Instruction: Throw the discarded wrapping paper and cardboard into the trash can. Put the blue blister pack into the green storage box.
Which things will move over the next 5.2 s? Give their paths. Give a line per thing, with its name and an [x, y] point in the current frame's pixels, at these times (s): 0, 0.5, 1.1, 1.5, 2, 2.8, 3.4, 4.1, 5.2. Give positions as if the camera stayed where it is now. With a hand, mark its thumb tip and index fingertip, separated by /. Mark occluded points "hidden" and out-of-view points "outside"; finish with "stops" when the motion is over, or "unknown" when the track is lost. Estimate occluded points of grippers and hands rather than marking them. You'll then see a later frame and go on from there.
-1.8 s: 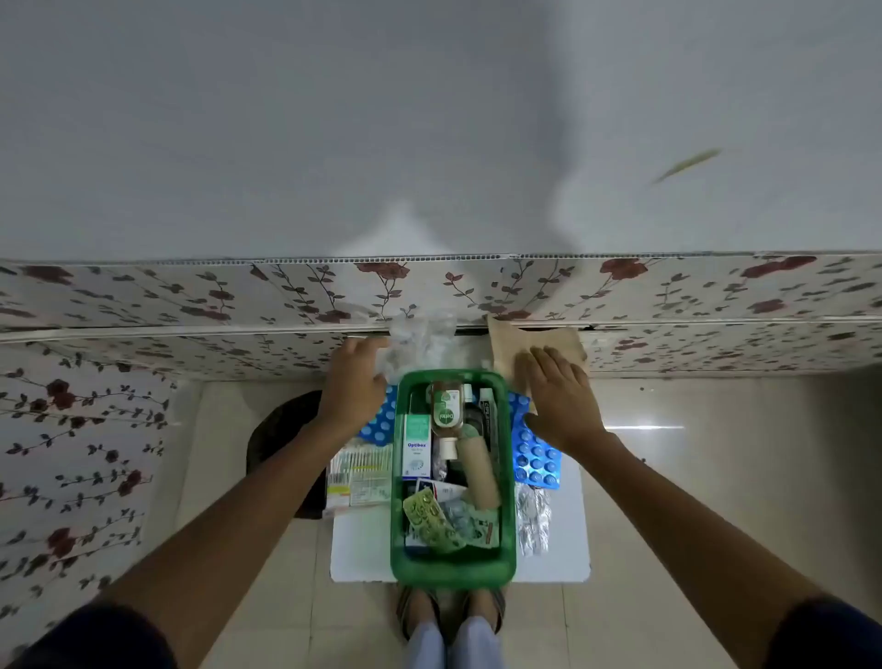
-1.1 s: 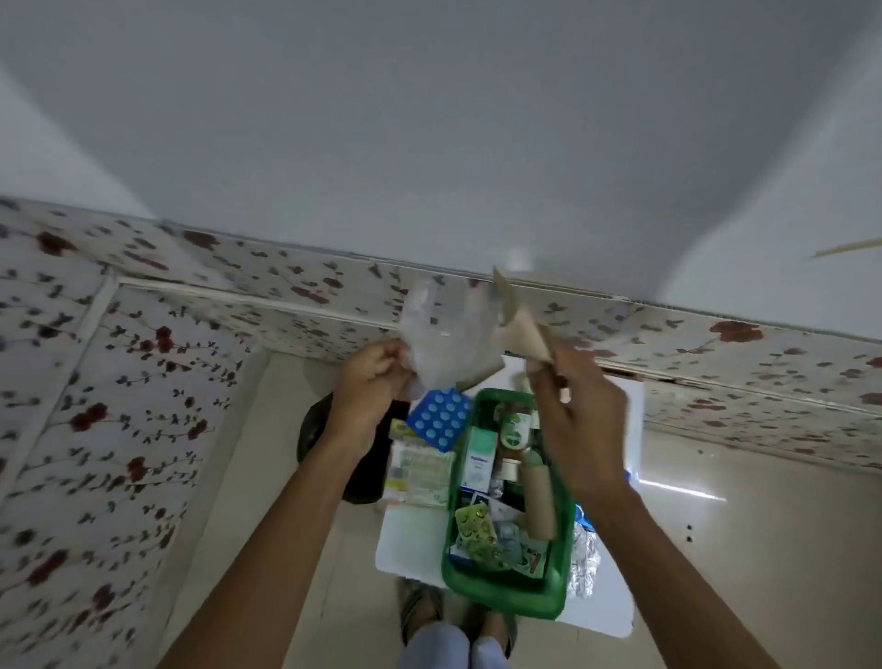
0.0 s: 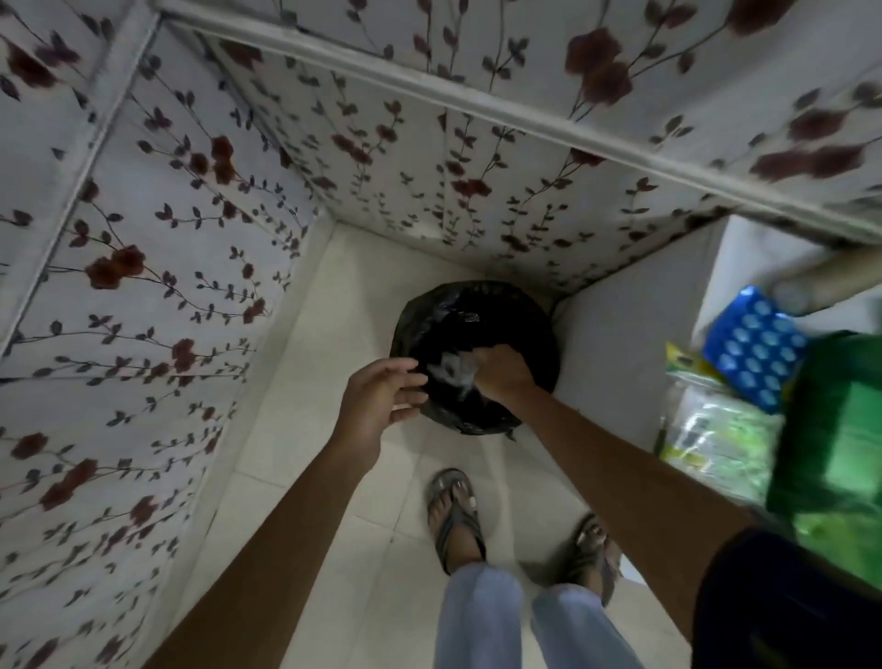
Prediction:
blue blister pack: [755, 348] [755, 348] [755, 348] [744, 340] [772, 331] outside outside outside outside
cotton swab packet: [719, 430] [719, 430] [719, 430] [719, 430] [719, 430] [719, 430] [719, 430] [719, 430] [721, 458]
left hand: [410, 377]/[418, 364] [661, 396]/[684, 376] outside/[869, 398] [739, 370]/[699, 319] [782, 325]/[751, 322] outside outside outside [743, 424]/[728, 404]
right hand: [476, 372]/[478, 359] [783, 454]/[737, 422] outside outside outside outside outside outside outside

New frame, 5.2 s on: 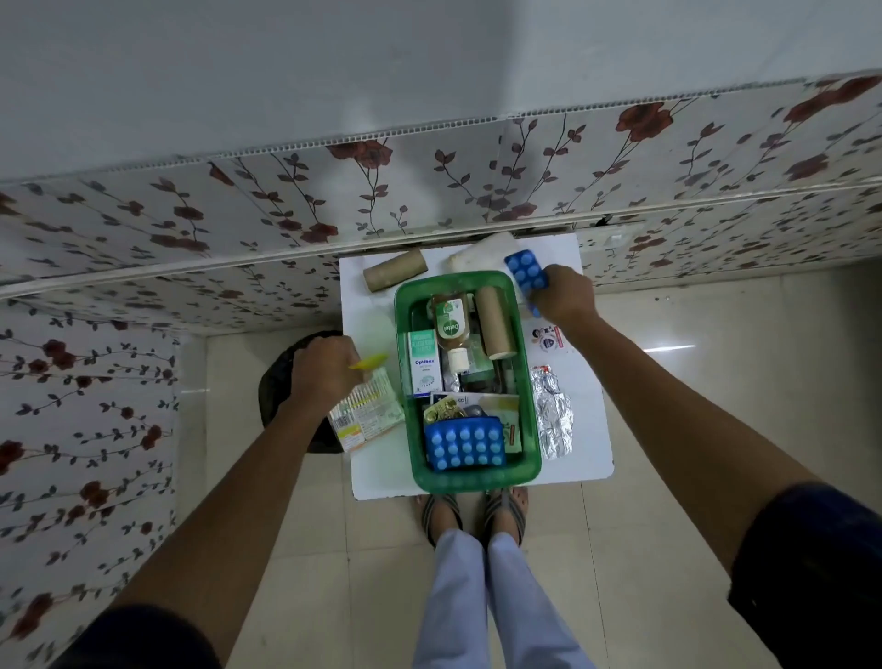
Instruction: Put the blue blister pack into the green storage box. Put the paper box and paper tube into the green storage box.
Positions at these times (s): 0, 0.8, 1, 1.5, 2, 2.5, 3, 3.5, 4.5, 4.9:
narrow blue blister pack: [526, 274] [464, 432] stops
cotton swab packet: [364, 406] [403, 371] [445, 358] [435, 341] [443, 326] stops
brown paper tube roll: [394, 270] [394, 270] [394, 270] [394, 270] [400, 266] [402, 275] [359, 295] [420, 367] [497, 378] [470, 381]
white gauze roll: [482, 254] [482, 254] [482, 254] [482, 254] [482, 254] [467, 266] [548, 262] [473, 399] [471, 412] [471, 412]
silver foil pill strip: [551, 412] [551, 412] [551, 412] [551, 412] [551, 412] [551, 412] [551, 412] [547, 415] [541, 419] [504, 398]
left hand: [373, 380]/[357, 373] [366, 333]/[356, 323] [415, 339]/[395, 334] [374, 339]/[371, 309] [378, 279]/[383, 267] [395, 286]/[393, 266] [381, 316]/[359, 297] [433, 389]/[411, 350] [476, 368]/[484, 356] [415, 347]/[430, 332]
right hand: [535, 291]/[541, 290] [546, 369]/[529, 358] [493, 358]/[492, 320] [478, 369]/[452, 352] [524, 260]/[499, 245] [500, 286]/[482, 255] [565, 280]/[567, 261] [530, 388]/[503, 360] [532, 424]/[564, 407] [545, 406]/[516, 366]

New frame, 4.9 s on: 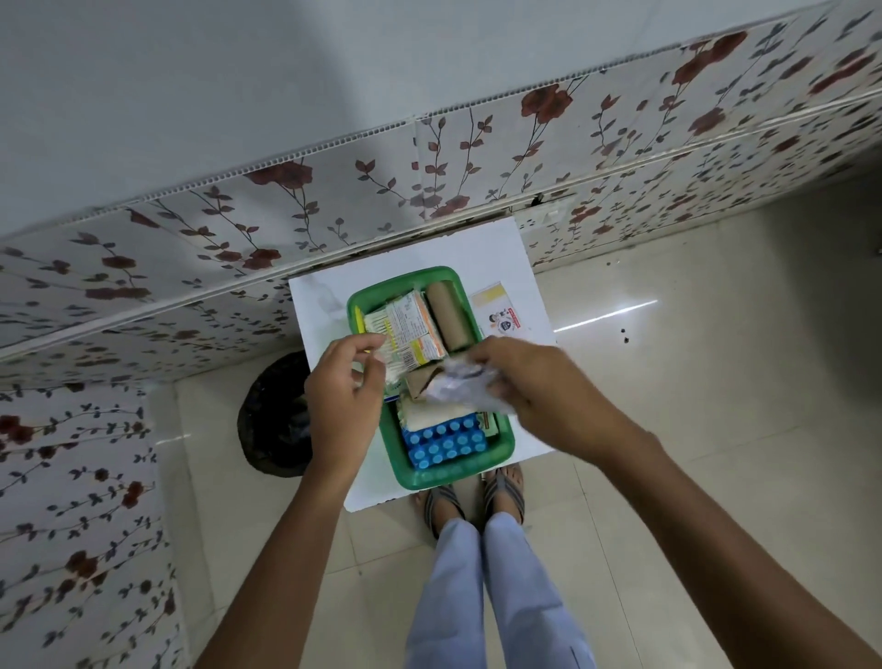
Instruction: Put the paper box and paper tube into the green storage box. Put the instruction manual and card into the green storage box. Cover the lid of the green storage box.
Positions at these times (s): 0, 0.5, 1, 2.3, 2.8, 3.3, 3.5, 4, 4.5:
silver foil pill strip: [466, 386] [450, 440] [450, 440] [450, 440] [450, 440] [450, 440] [450, 440] hidden hidden
Hansaplast plaster card: [496, 310] [496, 310] [496, 307] [395, 342] [390, 334] [279, 348] [279, 348] hidden hidden
green storage box: [430, 378] [430, 378] [430, 378] [430, 380] [433, 380] [336, 375] [351, 399] [409, 388] [417, 368]
green lid with yellow label: hidden hidden hidden hidden hidden [442, 378] [460, 342] [437, 349] [423, 357]
left hand: [372, 354]/[384, 337] [364, 344]/[377, 330] [376, 370]/[358, 340] [371, 391]/[378, 356] [370, 396]/[379, 353] [282, 412]/[281, 369] [297, 426]/[297, 380] [359, 354]/[371, 351] [349, 347]/[376, 349]
right hand: [503, 386]/[470, 354] [494, 341]/[470, 324] [498, 316]/[516, 308] [440, 358]/[428, 325] [438, 314]/[432, 284] [481, 369]/[484, 355] [496, 322]/[497, 307] [420, 385]/[418, 343] [418, 369]/[457, 284]

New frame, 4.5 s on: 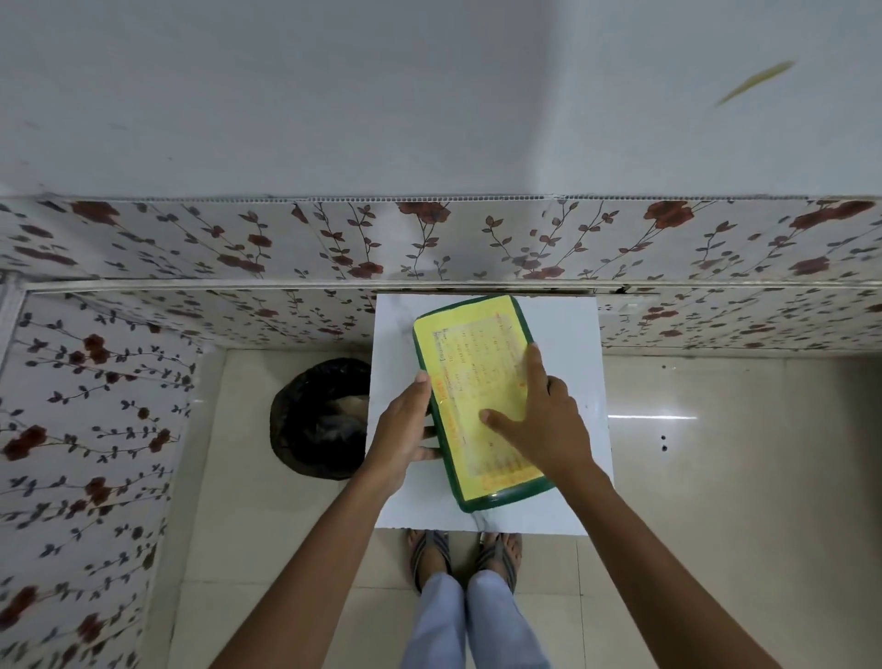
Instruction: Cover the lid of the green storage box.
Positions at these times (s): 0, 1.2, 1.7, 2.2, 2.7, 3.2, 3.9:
left hand: [427, 371]/[445, 380] [425, 321]/[420, 331] [422, 314]/[421, 329] [428, 418]/[440, 439] [415, 422]/[441, 434] [416, 422]/[447, 437] [399, 313]/[404, 324]
right hand: [478, 411]/[536, 345] [514, 288]/[513, 315] [514, 287]/[513, 314] [555, 386]/[548, 417] [565, 406]/[554, 422] [560, 413]/[559, 419] [527, 292]/[516, 332]

